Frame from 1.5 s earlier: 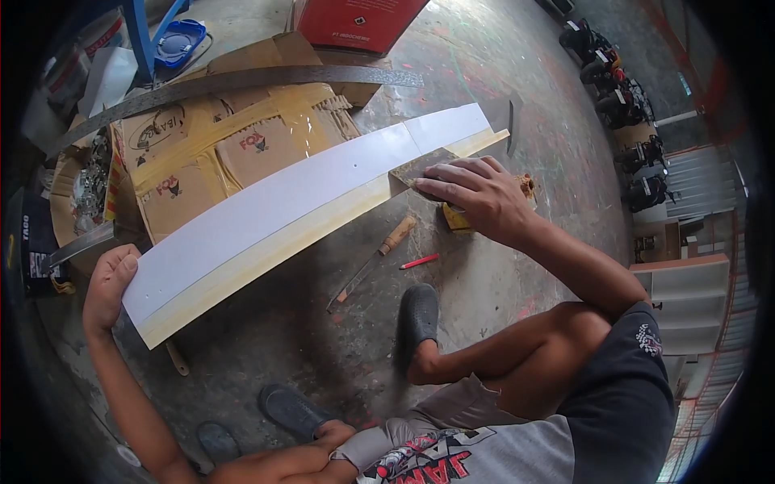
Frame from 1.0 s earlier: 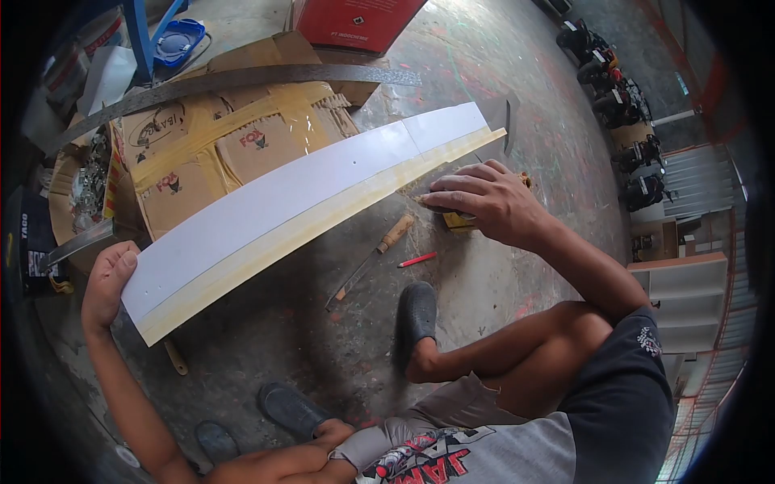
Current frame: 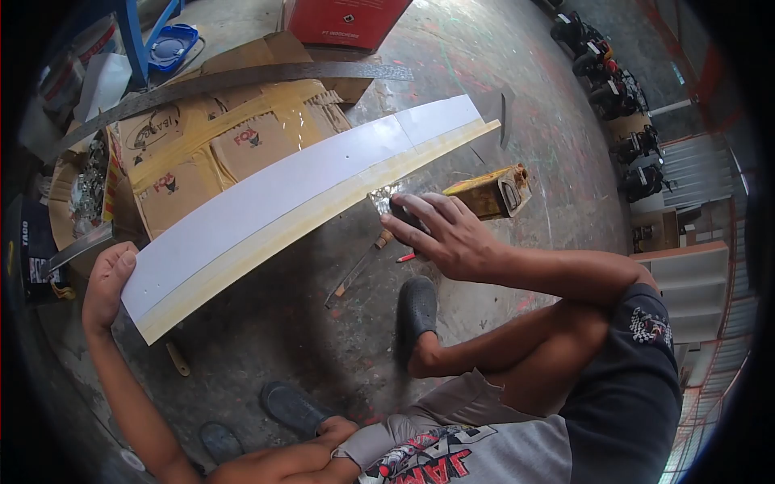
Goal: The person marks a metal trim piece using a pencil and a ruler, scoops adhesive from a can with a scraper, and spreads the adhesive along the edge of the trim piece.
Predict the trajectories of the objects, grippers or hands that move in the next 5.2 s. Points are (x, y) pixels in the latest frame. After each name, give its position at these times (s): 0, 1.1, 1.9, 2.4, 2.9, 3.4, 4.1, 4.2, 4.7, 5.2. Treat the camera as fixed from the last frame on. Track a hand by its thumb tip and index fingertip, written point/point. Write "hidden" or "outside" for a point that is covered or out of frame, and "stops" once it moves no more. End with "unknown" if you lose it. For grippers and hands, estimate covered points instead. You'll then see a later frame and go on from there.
glue-stained flat scraper: (395, 203) (383, 196) (391, 177) (393, 181) (394, 197) (357, 245) (163, 355) (158, 347) (339, 241) (487, 163)
long white panel with glued edge: (299, 200) (296, 199) (279, 208) (281, 209) (283, 207) (279, 207) (260, 216) (263, 214) (301, 197) (318, 180)
left hand: (129, 250)/(131, 276) (131, 250)/(133, 274) (133, 250)/(133, 276) (132, 251)/(134, 275) (131, 251)/(134, 274) (133, 249)/(135, 274) (133, 253)/(149, 268) (134, 252)/(147, 270) (131, 252)/(133, 275) (125, 248)/(130, 257)
right hand: (421, 245)/(386, 216) (417, 237)/(384, 192) (433, 199)/(395, 171) (421, 203)/(388, 183) (418, 228)/(384, 210) (388, 282)/(346, 260) (210, 417)/(185, 400) (197, 407)/(186, 393) (385, 284)/(341, 282) (508, 187)/(486, 182)

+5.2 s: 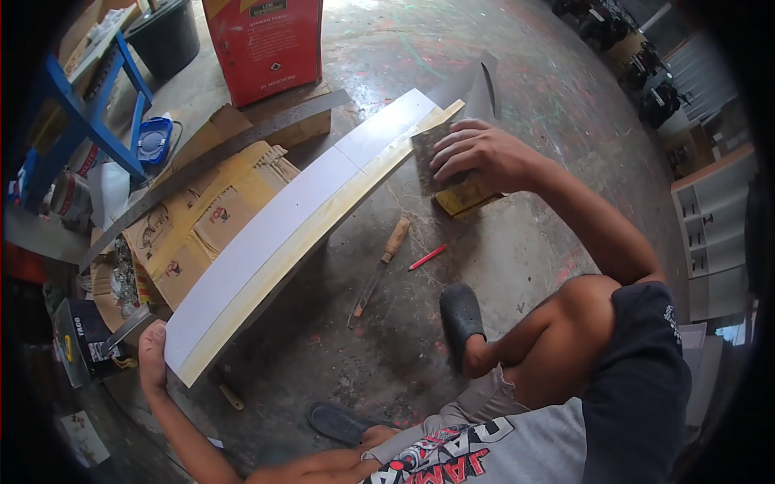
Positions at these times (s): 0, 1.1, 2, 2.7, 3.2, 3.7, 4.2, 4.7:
glue-stained flat scraper: (436, 157) (455, 106) (364, 216) (346, 233) (384, 267) (383, 221) (345, 228) (368, 234)
long white panel with glued edge: (303, 220) (304, 209) (302, 225) (302, 226) (298, 228) (261, 236) (241, 223) (230, 227)
left hand: (160, 320)/(166, 326) (154, 327)/(165, 337) (156, 326)/(169, 336) (157, 323)/(171, 332) (161, 322)/(174, 328) (137, 324)/(150, 324) (122, 310)/(140, 312) (140, 224)/(124, 215)
right hand: (470, 173)/(441, 178) (478, 118)/(460, 113) (381, 272)/(349, 236) (356, 285)/(325, 252) (391, 244)/(373, 243) (405, 202)/(376, 193) (365, 202)/(333, 198) (384, 207)/(358, 205)

